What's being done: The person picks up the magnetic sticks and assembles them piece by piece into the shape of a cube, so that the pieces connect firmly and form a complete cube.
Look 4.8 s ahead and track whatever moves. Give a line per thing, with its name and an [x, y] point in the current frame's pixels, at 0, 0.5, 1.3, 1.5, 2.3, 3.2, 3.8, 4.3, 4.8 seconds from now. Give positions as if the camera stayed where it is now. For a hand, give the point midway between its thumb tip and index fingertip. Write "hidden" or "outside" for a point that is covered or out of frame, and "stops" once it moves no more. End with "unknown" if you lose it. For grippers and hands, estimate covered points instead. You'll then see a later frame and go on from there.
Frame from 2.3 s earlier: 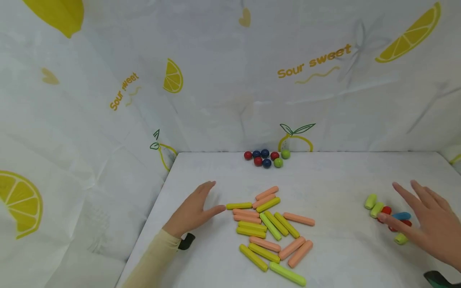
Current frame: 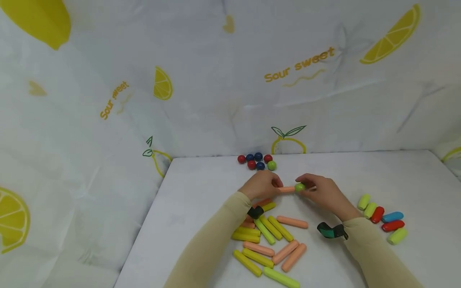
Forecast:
peach magnetic stick: [284, 190] [294, 188] [287, 182] [287, 182] [291, 180] stops
green magnetic ball: [300, 188] [313, 188] [304, 181] [303, 180] [305, 182] [305, 181] [305, 180] [308, 179] [309, 178]
green magnetic ball: [272, 166] [271, 171] [269, 181] [270, 180] stops
peach magnetic stick: [263, 202] [263, 202] [263, 202] [263, 202] [260, 201] [304, 201] [308, 198] stops
peach magnetic stick: [292, 222] [292, 222] [292, 222] [292, 222] [292, 222] [292, 222] [292, 222] [299, 209] [275, 197]
red magnetic ball: [251, 165] [251, 165] [236, 167] [233, 168] [225, 169] stops
left hand: [288, 192] [288, 174] [277, 182] [280, 182] [267, 203] [312, 202] [311, 206] [304, 216] [282, 203]
right hand: [302, 188] [306, 192] [300, 184] [299, 184] [309, 177] stops

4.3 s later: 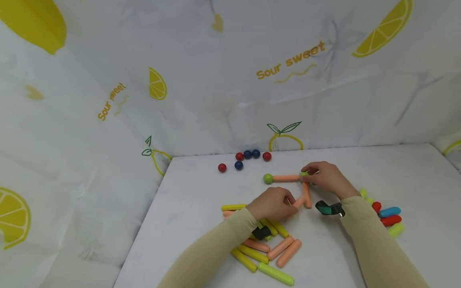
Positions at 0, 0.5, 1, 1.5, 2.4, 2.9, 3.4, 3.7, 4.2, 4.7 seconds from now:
peach magnetic stick: [295, 206] [271, 194] stops
dark blue magnetic ball: [238, 166] [238, 166] [238, 166] [237, 165] [293, 203] [309, 208] stops
dark blue magnetic ball: [248, 154] [248, 154] [248, 154] [248, 154] [248, 154] [248, 154] [248, 154] [248, 154] [263, 182] [271, 207]
left hand: [300, 212] [278, 200] [276, 198] [245, 170] [297, 207] [313, 216] [253, 155] [253, 154] [272, 185] [278, 207]
right hand: [307, 176] [309, 175] [308, 175] [310, 174] [316, 192] stops

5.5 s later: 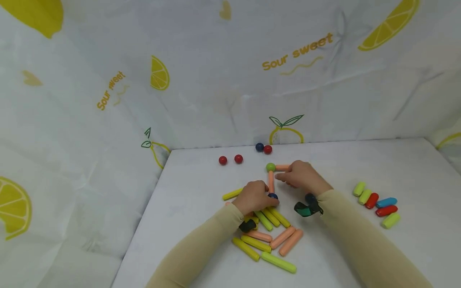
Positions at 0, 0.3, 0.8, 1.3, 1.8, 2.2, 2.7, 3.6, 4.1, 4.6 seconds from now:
peach magnetic stick: hidden hidden hidden hidden hidden hidden [238, 208] [248, 195] [290, 190] [292, 194]
left hand: [280, 202] [279, 202] [277, 201] [275, 199] [274, 198] [265, 199] [248, 211] [258, 197] [298, 192] [296, 195]
right hand: [290, 182] [279, 187] [291, 181] [313, 188] [313, 184] [314, 185] [313, 192] stops

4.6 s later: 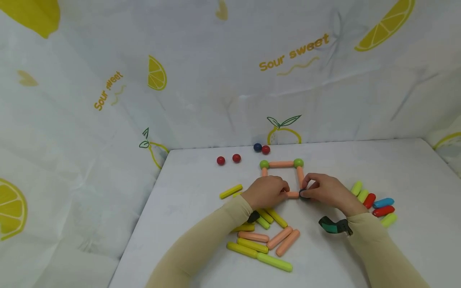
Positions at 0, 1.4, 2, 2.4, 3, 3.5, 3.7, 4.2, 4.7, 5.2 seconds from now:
peach magnetic stick: hidden [237, 215] [255, 191] [252, 198] [245, 205] [237, 213] [239, 213] hidden hidden hidden
peach magnetic stick: [279, 238] [277, 239] [284, 193] [275, 217] [273, 241] stops
long lime green magnetic stick: [262, 222] [262, 222] [262, 222] [262, 222] [262, 222] [262, 222] [262, 222] [261, 221] [266, 215] [268, 201]
short lime green magnetic stick: [388, 220] [388, 220] [388, 220] [388, 220] [388, 220] [388, 220] [388, 220] [388, 220] [378, 221] [298, 202]
left hand: [294, 195] [244, 218] [262, 194] [257, 203] [250, 208] [243, 215] [247, 214] [264, 219] [274, 221] [278, 205]
right hand: [308, 193] [285, 241] [290, 197] [280, 221] [281, 249] [279, 246] [287, 240] [369, 224] [377, 225] [299, 206]

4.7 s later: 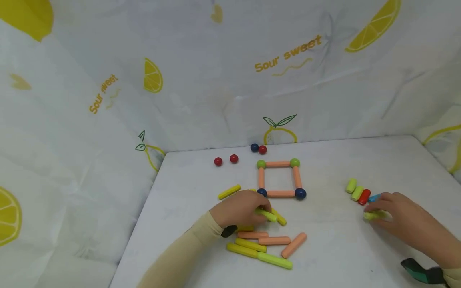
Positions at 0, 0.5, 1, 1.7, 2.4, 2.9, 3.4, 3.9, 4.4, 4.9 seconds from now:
peach magnetic stick: hidden hidden [237, 214] [237, 214] [237, 214] [237, 214] [237, 214] [234, 213] [236, 213] [248, 163]
peach magnetic stick: [274, 240] [274, 240] [274, 240] [274, 240] [274, 240] [274, 240] [274, 240] [274, 240] [272, 239] [276, 213]
long lime green magnetic stick: [265, 214] [268, 199] [271, 186] [271, 178] [274, 172] stops
short lime green magnetic stick: [374, 215] [296, 199] [290, 199] [284, 191] [291, 186] [285, 182] [288, 185] stops
left hand: [273, 219] [277, 203] [279, 191] [277, 178] [278, 174] [260, 175] [249, 193] [238, 211] [242, 213] [257, 168]
right hand: [373, 220] [297, 204] [291, 202] [291, 194] [292, 183] [289, 183] [302, 193] [290, 234] [282, 242] [282, 214]

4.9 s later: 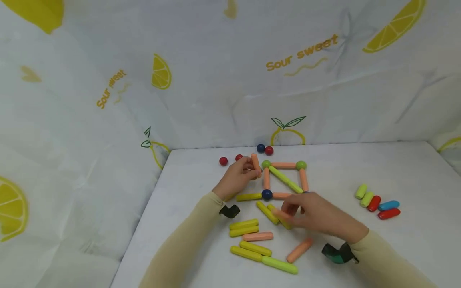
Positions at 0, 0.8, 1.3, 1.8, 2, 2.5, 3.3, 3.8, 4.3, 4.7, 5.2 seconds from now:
peach magnetic stick: [256, 164] [266, 153] stops
peach magnetic stick: [284, 217] [303, 154] stops
peach magnetic stick: [257, 236] [257, 236] [257, 236] [257, 236] [257, 236] [257, 236] [257, 236] [259, 237] [267, 195] [267, 184] [267, 185]
peach magnetic stick: [300, 250] [300, 250] [300, 250] [300, 250] [300, 250] [300, 250] [300, 250] [299, 247] [301, 192] [307, 187] [308, 187]
left hand: [265, 169] [273, 157] [273, 158] [270, 163] [268, 183] [268, 198] [262, 221] [264, 240] [274, 198] [274, 188] [276, 189]
right hand: [289, 218] [308, 158] [306, 161] [306, 161] [310, 162] [313, 182] [309, 239] [307, 247] [307, 197] [311, 192] [312, 190]

